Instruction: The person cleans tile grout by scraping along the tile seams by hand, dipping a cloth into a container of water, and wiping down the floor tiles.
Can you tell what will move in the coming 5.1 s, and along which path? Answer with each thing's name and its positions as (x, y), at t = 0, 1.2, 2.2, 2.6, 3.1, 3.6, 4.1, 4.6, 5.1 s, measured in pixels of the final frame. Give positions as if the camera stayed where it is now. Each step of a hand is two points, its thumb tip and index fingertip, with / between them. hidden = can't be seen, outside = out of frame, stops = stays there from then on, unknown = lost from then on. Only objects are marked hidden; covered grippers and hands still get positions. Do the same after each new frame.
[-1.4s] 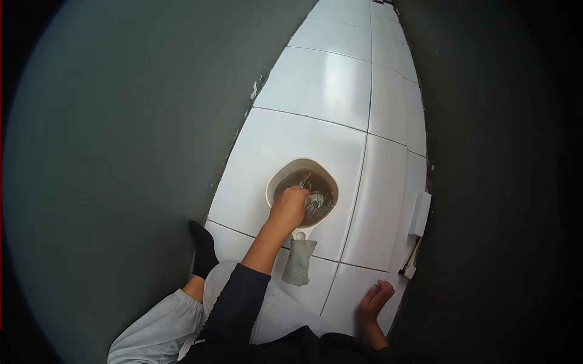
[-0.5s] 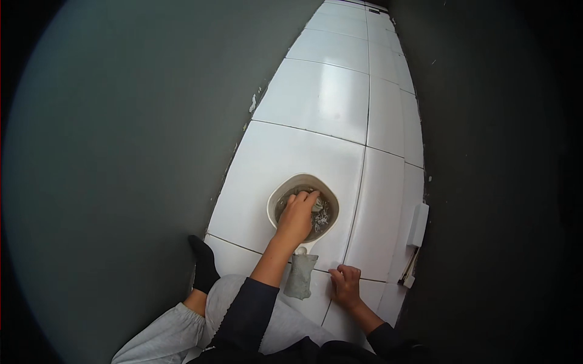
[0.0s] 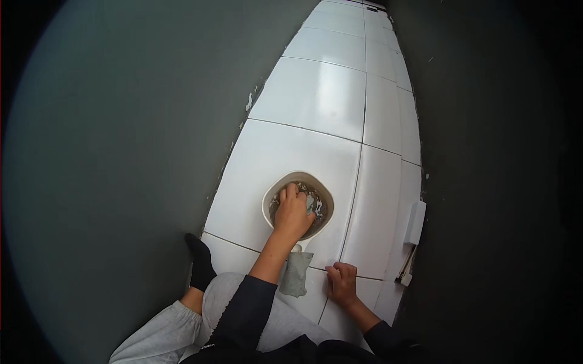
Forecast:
crumpled gray-green rag: (309, 202) (306, 202) hidden hidden (303, 190) (291, 207) (337, 261) (268, 248) (269, 247)
folded gray-green cloth: (296, 274) (296, 274) (296, 274) (296, 274) (296, 274) (296, 274) (296, 274) (296, 274) (315, 276)
left hand: (310, 209)/(304, 194) (309, 207)/(305, 196) (319, 189)/(307, 203) (311, 186)/(307, 204) (302, 198)/(301, 177) (290, 213)/(281, 185) (336, 260)/(335, 240) (261, 249)/(251, 232) (259, 248)/(250, 231)
right hand: (329, 276)/(326, 268) (330, 277)/(326, 268) (330, 277)/(325, 268) (330, 277)/(325, 268) (331, 275)/(327, 267) (349, 272)/(350, 266) (366, 291)/(368, 285) (316, 273)/(305, 276) (328, 272)/(321, 266)

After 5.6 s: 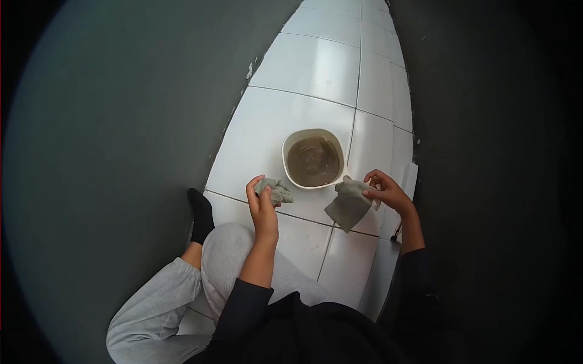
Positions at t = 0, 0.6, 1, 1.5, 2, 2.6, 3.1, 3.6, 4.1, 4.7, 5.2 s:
crumpled gray-green rag: (275, 190) (290, 200) (293, 198) (278, 200) (287, 208) (273, 187) (219, 180) (257, 193) (318, 214) (361, 228) (299, 222)
folded gray-green cloth: (351, 203) (365, 184) (346, 195) (361, 152) (329, 123) (330, 116) stops
left hand: (266, 187)/(264, 176) (283, 195)/(288, 180) (286, 193)/(286, 170) (265, 189)/(270, 185) (279, 194)/(279, 187) (277, 188)/(268, 173) (216, 187)/(216, 178) (254, 198)/(252, 195) (311, 220)/(312, 214) (356, 235)/(359, 229) (293, 222)/(296, 219)
right hand: (364, 192)/(364, 185) (382, 158)/(384, 159) (358, 197)/(363, 184) (370, 150)/(364, 146) (335, 120)/(329, 121) (356, 223)/(360, 207) (335, 247)/(334, 234) (337, 246)/(335, 232) (341, 244)/(341, 230) (356, 238)/(369, 227) (358, 239)/(363, 229)

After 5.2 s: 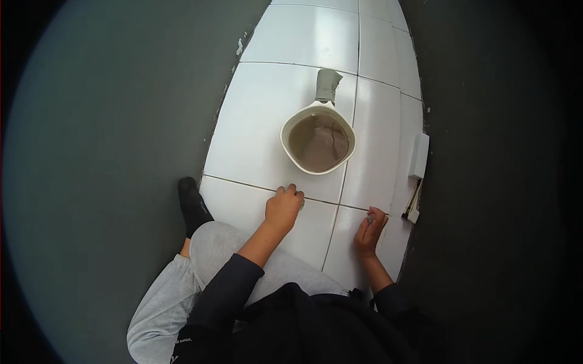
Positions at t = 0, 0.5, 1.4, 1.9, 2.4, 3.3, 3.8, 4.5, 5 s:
crumpled gray-green rag: (300, 203) (284, 204) (285, 194) (284, 196) (287, 198) (282, 190) (262, 189) (268, 187) (269, 187)
small gray scraper piece: (371, 219) (315, 143) (305, 133) (331, 150) (327, 208) (316, 203) stops
left hand: (293, 204)/(296, 201) (287, 201)/(283, 197) (286, 190)/(282, 188) (285, 191)/(281, 189) (289, 193)/(285, 192) (283, 185)/(280, 183) (257, 183)/(262, 178) (259, 182)/(265, 186) (260, 182)/(267, 185)
right hand: (364, 220)/(370, 209) (320, 142)/(312, 133) (307, 143)/(306, 125) (332, 155)/(326, 147) (331, 211)/(331, 205) (318, 207)/(318, 202) stops

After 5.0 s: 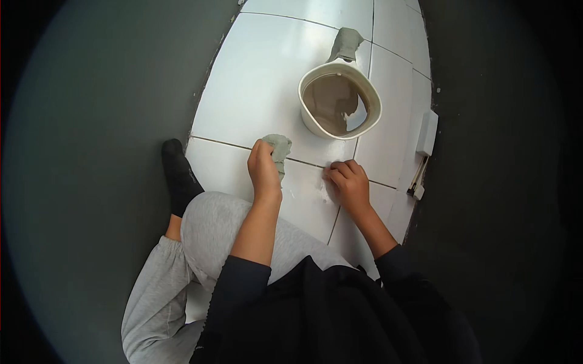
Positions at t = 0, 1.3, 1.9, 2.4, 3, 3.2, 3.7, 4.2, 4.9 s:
crumpled gray-green rag: (279, 152) (263, 153) (264, 154) (268, 152) (263, 152) (257, 151) (242, 153) (252, 150) (254, 151)
small gray scraper piece: (326, 170) (282, 160) (294, 163) (296, 164) (278, 160) (302, 164) (259, 157) (297, 166) (293, 162)
left hand: (268, 146)/(276, 150) (251, 148)/(259, 151) (253, 148)/(260, 154) (256, 148)/(262, 154) (251, 149)/(260, 151) (246, 148)/(253, 153) (229, 155)/(240, 150) (240, 149)/(250, 151) (243, 148)/(253, 150)
right hand: (328, 176)/(330, 173) (290, 165)/(288, 161) (300, 167)/(299, 163) (302, 168)/(302, 164) (285, 164)/(285, 161) (307, 169)/(307, 166) (263, 160)/(266, 157) (302, 170)/(302, 167) (296, 167)/(298, 166)

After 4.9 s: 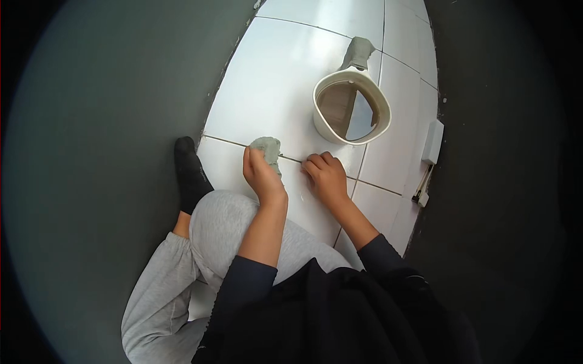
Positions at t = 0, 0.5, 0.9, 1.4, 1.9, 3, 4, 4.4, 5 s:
crumpled gray-green rag: (268, 152) (271, 151) (256, 156) (241, 166) (253, 159) (285, 159) (227, 164) (230, 162) (245, 158)
small gray scraper piece: (303, 166) (344, 179) (300, 164) (265, 154) (316, 171) (353, 181) (261, 155) (321, 171) (312, 167)
left hand: (257, 149)/(266, 151) (261, 148)/(268, 151) (243, 153)/(253, 148) (228, 167)/(235, 159) (241, 158)/(250, 150) (274, 151)/(285, 151) (212, 164)/(218, 157) (214, 160)/(219, 152) (230, 153)/(241, 143)
right hand: (306, 170)/(308, 169) (349, 183)/(348, 180) (306, 169)/(306, 167) (272, 159)/(271, 158) (320, 175)/(321, 173) (356, 184)/(356, 182) (263, 159)/(266, 156) (326, 176)/(325, 173) (317, 173)/(317, 172)

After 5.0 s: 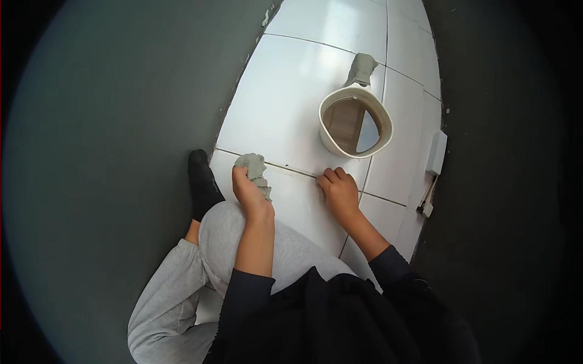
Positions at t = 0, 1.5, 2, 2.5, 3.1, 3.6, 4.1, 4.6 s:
crumpled gray-green rag: (254, 171) (314, 188) (315, 189) (314, 190) (354, 140) (352, 112) (364, 123) (366, 124)
small gray scraper piece: (318, 180) (400, 207) (395, 205) (389, 203) hidden hidden hidden hidden
left hand: (240, 166)/(251, 157) (314, 180)/(319, 175) (316, 182)/(321, 178) (319, 182)/(318, 179) (368, 145)/(354, 135) (352, 128)/(359, 109) (359, 129)/(364, 116) (370, 128)/(365, 115)
right hand: (323, 186)/(323, 184) (400, 210)/(399, 209) (398, 210)/(398, 209) (393, 208)/(393, 206) (359, 221)/(354, 212) stops

